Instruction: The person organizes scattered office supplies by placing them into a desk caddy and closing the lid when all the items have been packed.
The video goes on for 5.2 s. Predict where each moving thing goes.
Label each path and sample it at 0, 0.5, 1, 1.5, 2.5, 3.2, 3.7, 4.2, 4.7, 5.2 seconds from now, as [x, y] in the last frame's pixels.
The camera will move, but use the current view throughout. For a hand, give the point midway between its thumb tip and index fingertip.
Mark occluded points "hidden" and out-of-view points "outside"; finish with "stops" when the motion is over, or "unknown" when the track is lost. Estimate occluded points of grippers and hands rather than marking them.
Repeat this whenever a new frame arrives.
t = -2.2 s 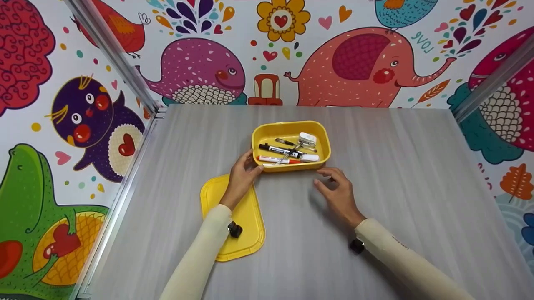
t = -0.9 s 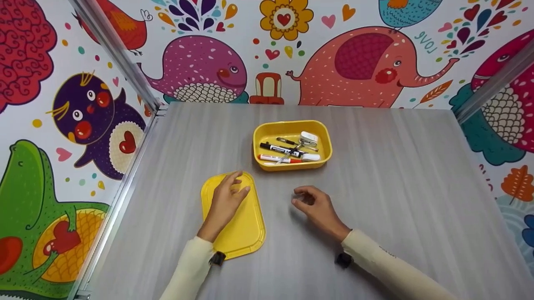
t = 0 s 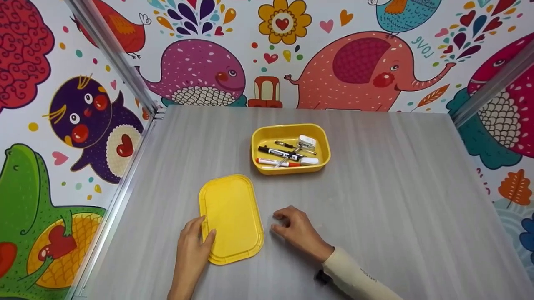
yellow plastic lid: [231, 218] [231, 218] [231, 218] [231, 218] [232, 214] [232, 210] [236, 205] [250, 194] [266, 186] [286, 178]
left hand: [209, 228] [206, 248] [207, 258] [206, 257] [206, 253] [207, 250] [213, 244] [225, 230] [239, 220] [258, 210]
right hand: [272, 226] [263, 236] [262, 238] [260, 240] [262, 232] [264, 227] [270, 222] [283, 215] [299, 213] [316, 208]

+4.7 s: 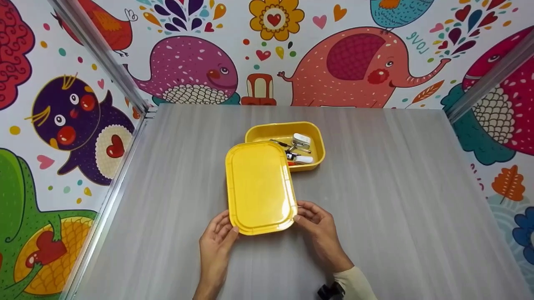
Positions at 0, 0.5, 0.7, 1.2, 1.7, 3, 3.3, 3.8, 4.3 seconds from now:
yellow plastic lid: [260, 187] [280, 178] [286, 177] [296, 170] [303, 165] [310, 161] stops
left hand: [233, 222] [252, 211] [257, 209] [268, 202] [274, 196] [278, 180] [288, 170] [312, 160] [305, 158]
right hand: [294, 213] [311, 208] [316, 207] [323, 203] [328, 195] [328, 192] [326, 196] [318, 198] [307, 204]

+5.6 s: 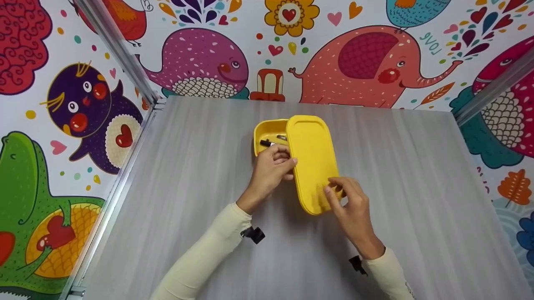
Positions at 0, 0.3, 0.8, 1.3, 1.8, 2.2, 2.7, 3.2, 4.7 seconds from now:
yellow plastic lid: [314, 163] [314, 167] [313, 171] [309, 170] [305, 164] [302, 159] [295, 147] [294, 142] [292, 141]
left hand: [296, 160] [293, 163] [286, 166] [281, 168] [280, 174] [281, 176] [281, 172] [283, 168] [278, 169]
right hand: [326, 189] [342, 179] [340, 181] [338, 172] [331, 157] [325, 146] [310, 128] [303, 123] [309, 123]

